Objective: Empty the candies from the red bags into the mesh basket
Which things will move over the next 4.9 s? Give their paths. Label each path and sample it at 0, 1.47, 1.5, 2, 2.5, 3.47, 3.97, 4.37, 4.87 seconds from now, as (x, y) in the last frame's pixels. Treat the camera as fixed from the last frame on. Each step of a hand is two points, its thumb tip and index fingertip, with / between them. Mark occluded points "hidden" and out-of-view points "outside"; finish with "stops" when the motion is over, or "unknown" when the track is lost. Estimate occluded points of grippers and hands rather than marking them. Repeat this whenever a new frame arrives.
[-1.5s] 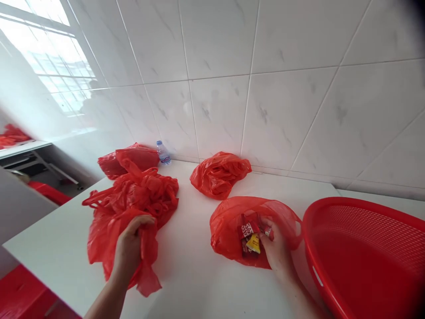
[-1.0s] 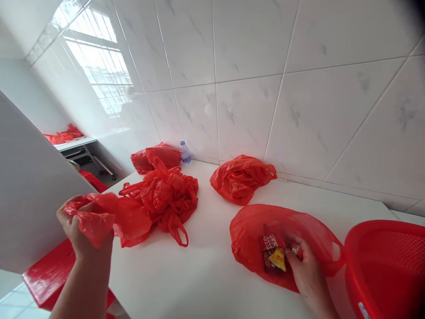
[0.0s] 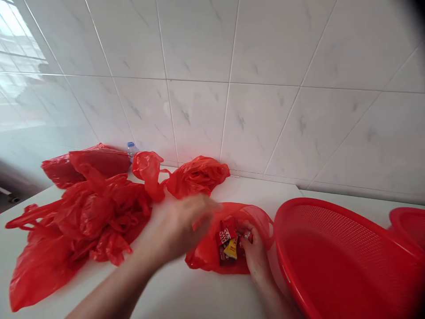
empty red plastic bag: (149, 173) (145, 176) (145, 174) (142, 179) stops
red candy with black and white logo: (246, 235) (235, 225) (235, 224) (243, 226) (237, 235) (228, 222) (223, 216) (214, 207) (224, 227)
left hand: (209, 210)/(221, 206) (164, 178)/(170, 174) (162, 175)/(167, 171) (196, 242)/(219, 224) (238, 244)/(235, 219) (220, 225)/(222, 225) (221, 206)/(221, 209) (216, 203)/(214, 200) (232, 233)/(233, 227)
right hand: (243, 236)/(241, 224) (237, 227)/(227, 219) (237, 227)/(228, 219) (241, 233)/(243, 216) (238, 243)/(234, 223) (266, 220)/(265, 233) (242, 265)/(242, 259) (265, 283)/(262, 288) (248, 219)/(252, 206)

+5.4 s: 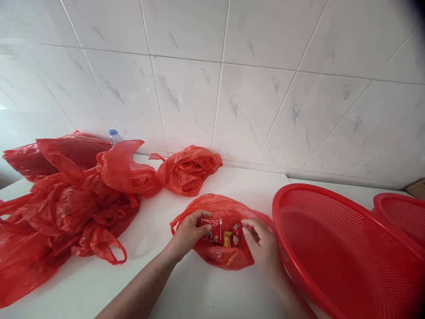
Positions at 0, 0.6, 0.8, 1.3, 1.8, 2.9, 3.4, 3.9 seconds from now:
red candy with black and white logo: (211, 225) (220, 235) (227, 232) (227, 237) (224, 239) (207, 219) stops
yellow wrapped candy: (227, 238) (227, 238) (227, 238) (227, 238) hidden (229, 237) (237, 230) (236, 232)
left hand: (213, 225)/(212, 217) (221, 235)/(218, 229) (218, 229)/(218, 231) (217, 229)/(216, 227) (221, 235)/(222, 236) (203, 220)/(201, 213) stops
right hand: (244, 229)/(239, 224) (228, 245)/(230, 253) (233, 239)/(237, 250) (232, 245)/(235, 224) (236, 238)/(234, 252) (234, 248)/(233, 229) (248, 234)/(239, 230) (242, 232)/(237, 239)

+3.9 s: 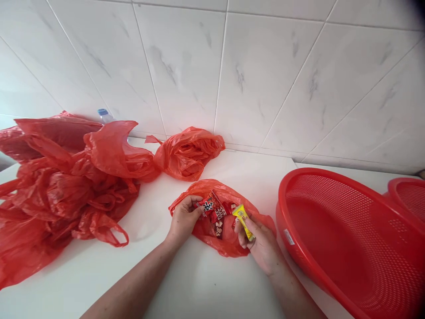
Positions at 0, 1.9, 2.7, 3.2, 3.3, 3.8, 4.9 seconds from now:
red candy with black and white logo: (208, 205) (201, 195) (208, 202) (205, 202) (206, 202) stops
yellow wrapped candy: (243, 221) hidden (236, 205) (228, 205) (228, 205) (221, 204) (219, 201)
dark red candy with white lettering: (220, 213) (220, 213) (220, 213) (220, 213) (220, 213) (220, 213) (235, 203)
left hand: (206, 206)/(204, 201) (205, 196)/(204, 188) (208, 201)/(207, 195) (208, 200)/(208, 196) (208, 200)/(208, 195) (203, 197)/(203, 192) (203, 196)/(201, 187)

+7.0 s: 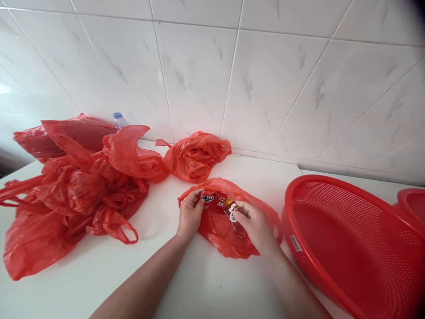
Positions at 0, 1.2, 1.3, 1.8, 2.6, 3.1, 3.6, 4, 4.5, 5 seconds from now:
yellow wrapped candy: (228, 203) (228, 203) (228, 203) (228, 203) (228, 203) (228, 203) (228, 203) (228, 203) (228, 203) (240, 204)
brown and white wrapped candy: (233, 213) (227, 224) stops
small red wrapped candy: (240, 230) (240, 230) (240, 230) (240, 230) (247, 222) (249, 218) (252, 215) (253, 213) (248, 216) (245, 221)
small red wrapped candy: hidden (248, 211) (247, 211) (245, 212) (237, 216) stops
right hand: (234, 210)/(229, 207) (251, 215)/(245, 211) (251, 212)/(246, 213) (246, 210)/(251, 220) (247, 226)/(241, 212) (246, 224)/(247, 222) (247, 220)/(253, 219) (251, 217)/(254, 216) (246, 217)/(246, 216) (244, 209)/(240, 205)

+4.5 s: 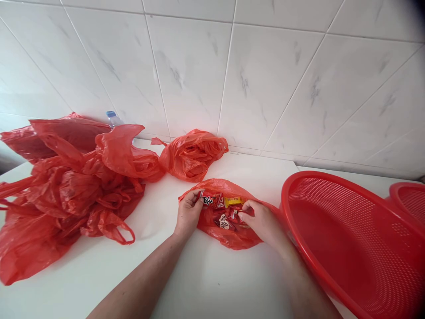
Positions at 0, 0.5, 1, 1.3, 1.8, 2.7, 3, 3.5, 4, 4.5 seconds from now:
yellow wrapped candy: (232, 201) (236, 202) (242, 198) (240, 200) (235, 201) stops
brown and white wrapped candy: (224, 222) (224, 222) (224, 222) (224, 222) (224, 222) (224, 222) (224, 222) (224, 223) (230, 213) (243, 203)
right hand: (243, 214)/(243, 213) (242, 206)/(237, 203) (246, 200)/(243, 197) (248, 201)/(242, 199) (238, 208)/(238, 211) (243, 209)/(242, 210) (243, 209)/(241, 204) (225, 228)/(232, 225) (232, 214)/(238, 221) (243, 204)/(247, 205)

